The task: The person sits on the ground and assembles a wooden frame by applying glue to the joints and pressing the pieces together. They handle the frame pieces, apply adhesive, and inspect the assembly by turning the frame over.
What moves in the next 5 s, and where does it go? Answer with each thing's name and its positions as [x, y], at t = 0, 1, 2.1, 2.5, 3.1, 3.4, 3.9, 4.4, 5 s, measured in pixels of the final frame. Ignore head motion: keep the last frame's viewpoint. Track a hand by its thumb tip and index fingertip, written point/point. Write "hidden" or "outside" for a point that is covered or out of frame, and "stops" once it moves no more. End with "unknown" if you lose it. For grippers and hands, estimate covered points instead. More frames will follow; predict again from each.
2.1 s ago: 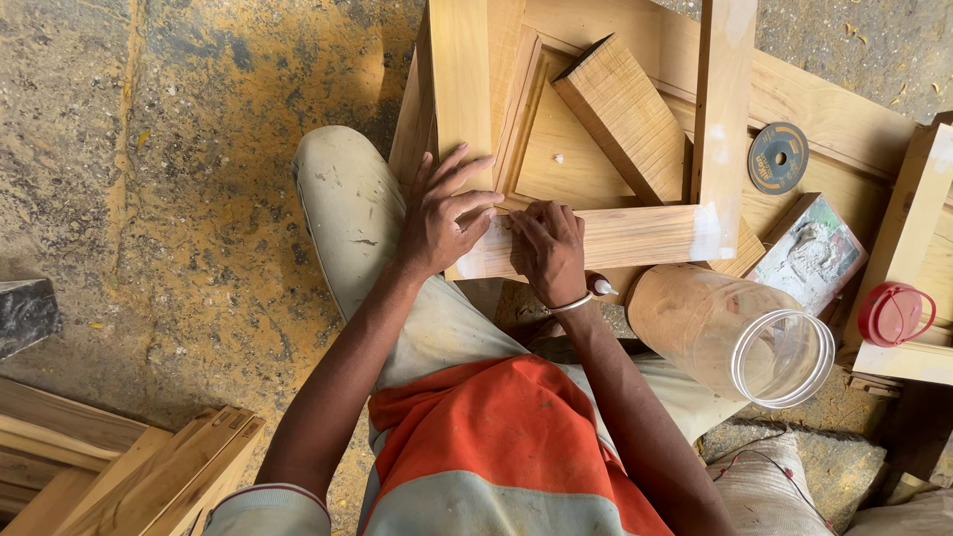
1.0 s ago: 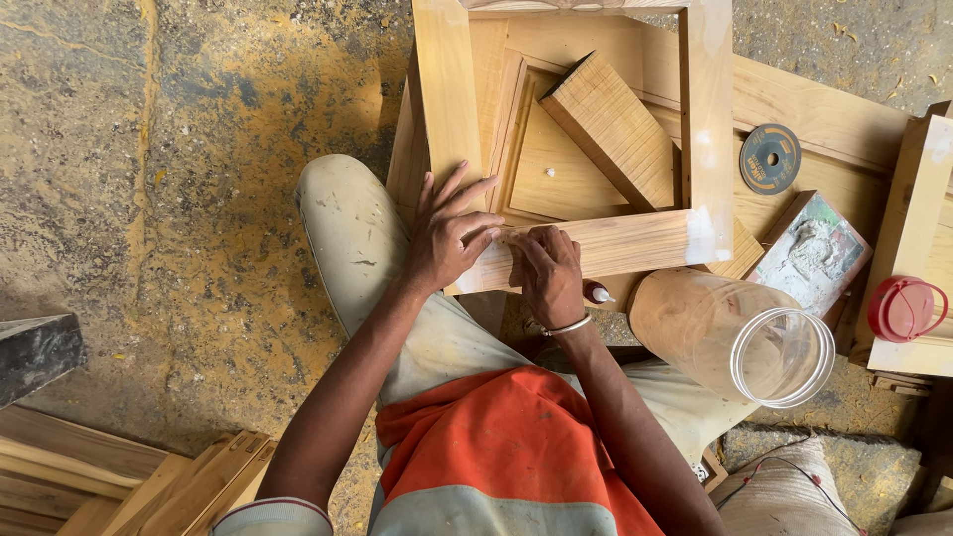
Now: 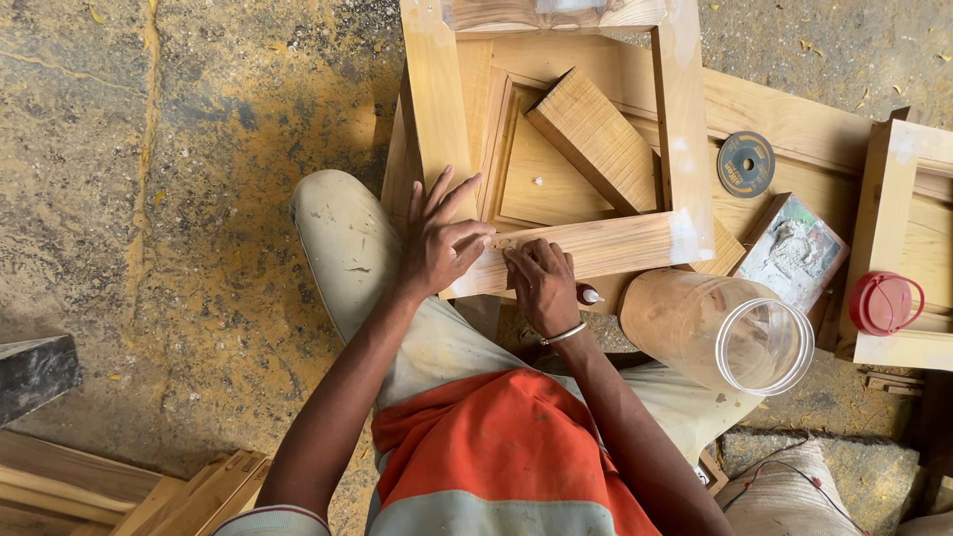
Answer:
left hand: [490, 242]/[487, 236] [462, 233]/[481, 232] [462, 238]/[484, 236] [471, 250]/[497, 233] [419, 217]/[434, 192] [416, 217]/[433, 192] [415, 220]/[431, 195] [322, 219]/[324, 201] [330, 358]/[331, 354]
right hand: [513, 267]/[508, 250] [512, 269]/[501, 244] [527, 292]/[537, 296] [533, 308]/[545, 274] [535, 263]/[522, 235] [525, 264]/[512, 253] [539, 262]/[529, 239] [525, 271]/[545, 237] [560, 298]/[577, 234]

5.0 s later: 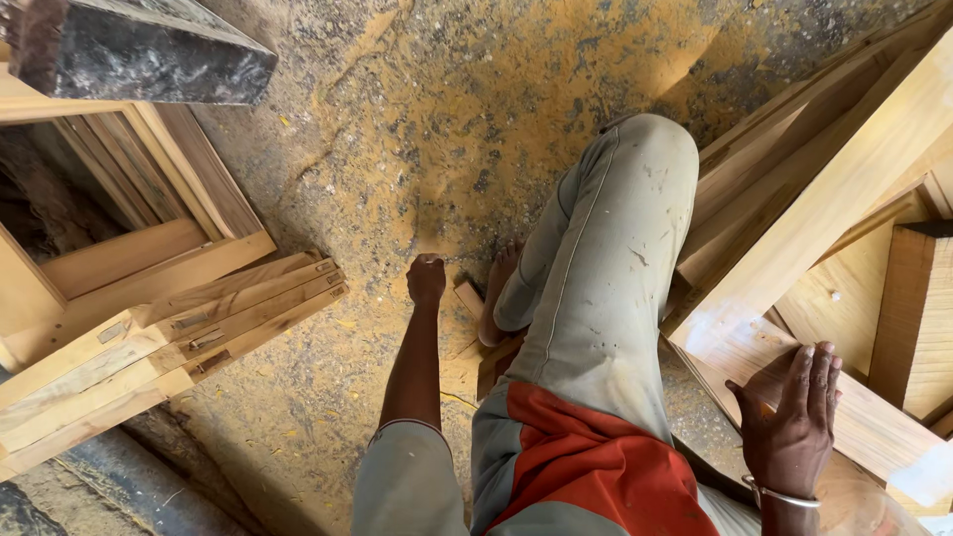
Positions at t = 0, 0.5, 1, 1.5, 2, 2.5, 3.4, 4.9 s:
thin wood splinter: hidden hidden hidden hidden hidden hidden [784, 339] [763, 312]
left hand: [438, 259]/[437, 256] [457, 278]/[455, 271] [460, 271]/[455, 273] [470, 274]/[462, 277] [467, 290]/[464, 298] [472, 252]/[474, 266] [745, 205]/[737, 190] [749, 202]/[737, 181]
right hand: [731, 383]/[810, 346] [736, 362]/[814, 324] [740, 368]/[818, 332] [747, 365]/[821, 329] [738, 360]/[816, 325] [731, 379]/[807, 345] [773, 336]/[773, 334] [768, 318]/[768, 319]

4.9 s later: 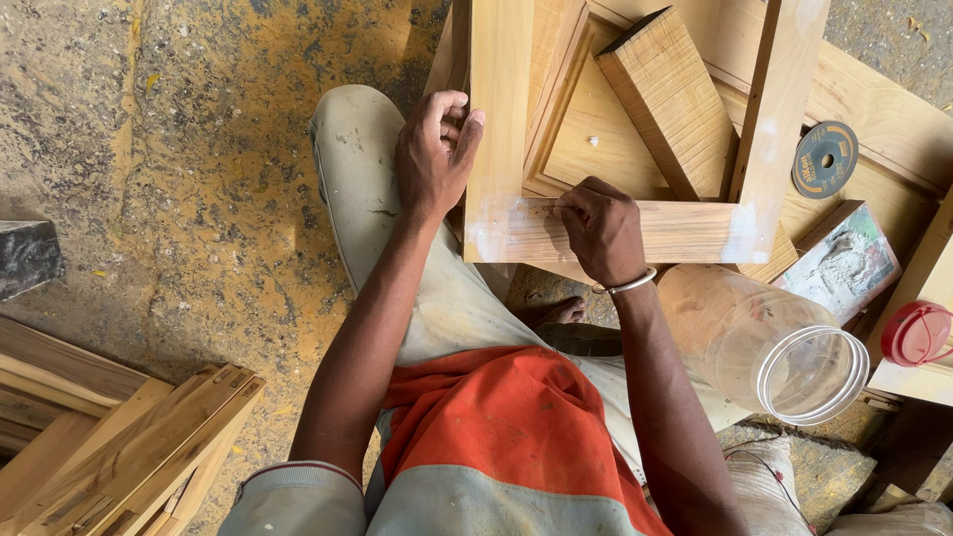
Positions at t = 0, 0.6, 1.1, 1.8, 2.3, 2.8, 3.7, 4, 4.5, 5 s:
thin wood splinter: [552, 205] [552, 209] [544, 207] [533, 203] [546, 203] [536, 204] [536, 208] [533, 206] [565, 203] hidden
left hand: [479, 115]/[463, 99] [481, 117]/[464, 101] [487, 111]/[468, 90] [488, 111]/[465, 89] [484, 112]/[462, 88] [487, 111]/[465, 89] [484, 112]/[462, 89] [485, 113]/[464, 89] [483, 113]/[464, 90] [540, 218]/[533, 108]
right hand: [559, 209]/[559, 209] [562, 209]/[561, 209] [540, 211]/[549, 214] [541, 210]/[540, 212] [557, 202]/[554, 203] [552, 207]/[546, 206] [549, 209]/[541, 206] [545, 210]/[538, 207] [572, 203]/[570, 200] [553, 257]/[562, 231]

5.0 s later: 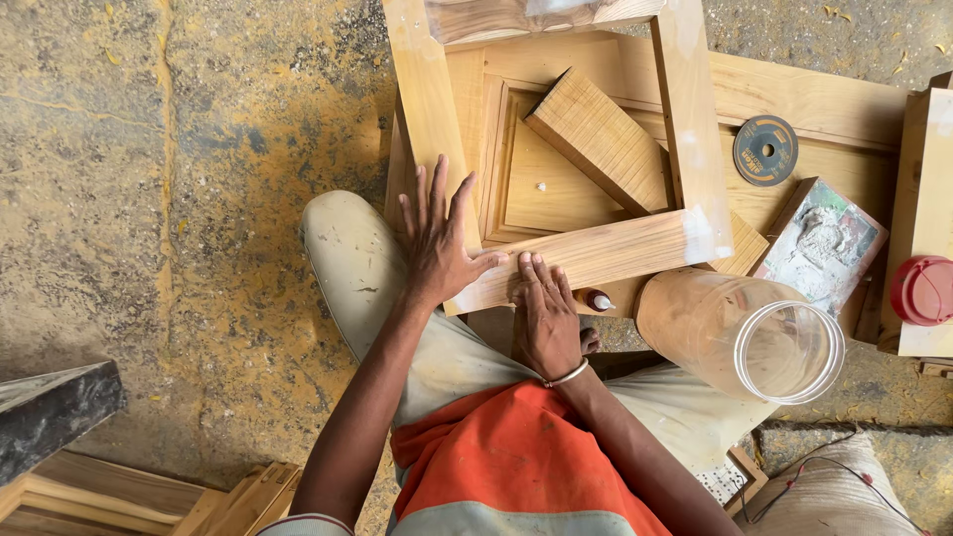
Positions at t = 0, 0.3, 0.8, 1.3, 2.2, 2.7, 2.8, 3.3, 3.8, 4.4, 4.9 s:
left hand: [504, 264]/[468, 176] [454, 218]/[412, 165] [447, 209]/[412, 167] [442, 207]/[410, 167] [572, 340]/[569, 304] [506, 233]/[500, 224] [441, 187]/[436, 178] [385, 181]/[382, 174] [382, 181]/[379, 175] [387, 180]/[385, 176] [378, 179]/[377, 174]
right hand: [522, 296]/[524, 270] [523, 297]/[518, 289] [514, 290]/[507, 258] [505, 287]/[497, 265] [593, 316]/[591, 315] [767, 341]/[766, 335] [733, 330]/[743, 335] [691, 309]/[705, 315] [711, 333]/[728, 343] [851, 335]/[849, 327] [517, 264]/[514, 255]

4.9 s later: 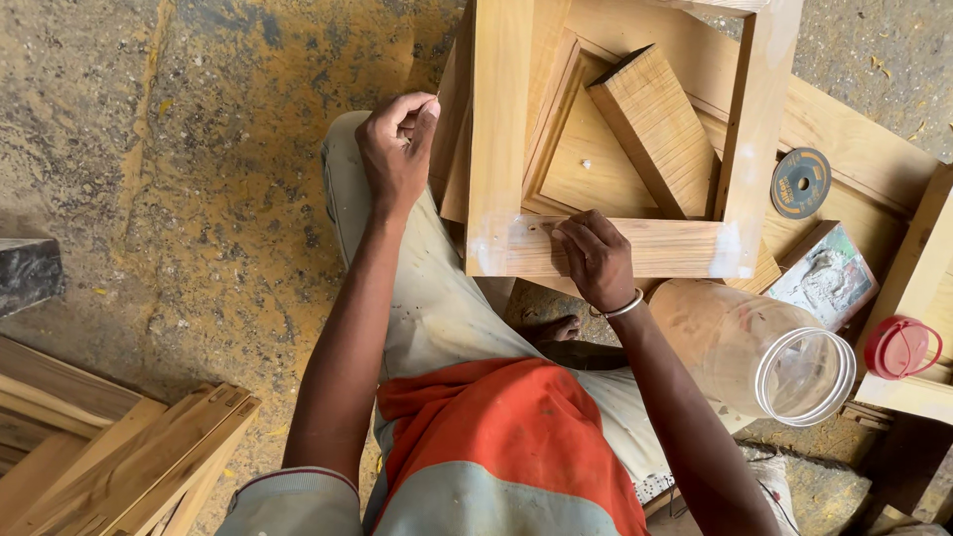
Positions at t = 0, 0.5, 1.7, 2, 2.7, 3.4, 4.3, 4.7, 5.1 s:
right hand: [560, 233]/[561, 222] [549, 235]/[549, 223] [554, 229]/[553, 220] [556, 237]/[538, 218] [549, 229]/[552, 221] [538, 226]/[540, 220] [548, 245]/[559, 209] [533, 253]/[548, 211] [537, 263]/[550, 232]

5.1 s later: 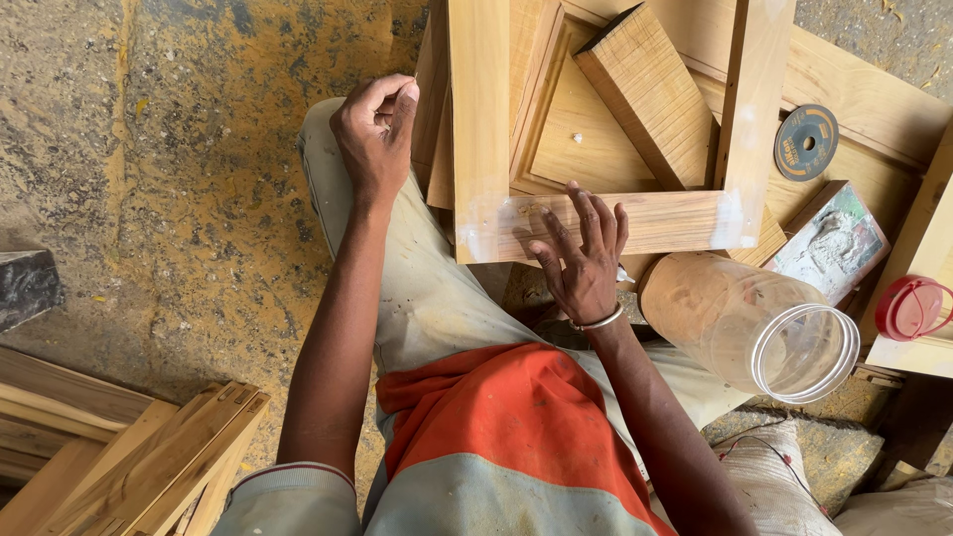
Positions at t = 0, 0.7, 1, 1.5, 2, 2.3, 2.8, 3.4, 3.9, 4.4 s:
thin wood splinter: [415, 79] [419, 75] [421, 75] [421, 73] [423, 78] [424, 71] [542, 198] [511, 203] stops
left hand: [413, 87]/[412, 84] [417, 82]/[412, 78] [420, 84]/[417, 80] [420, 82]/[416, 78] [421, 84]/[416, 80] [420, 81]/[416, 74] [534, 207]/[533, 201] [448, 128]/[436, 109] stops
right hand: [527, 248]/[540, 215] [515, 249]/[530, 212] [521, 244]/[555, 200] [507, 251]/[532, 204] [504, 248]/[533, 202] [506, 246]/[527, 199] [545, 205]/[542, 200] [521, 207]/[519, 203] [525, 210]/[520, 205] [529, 212]/[524, 208]

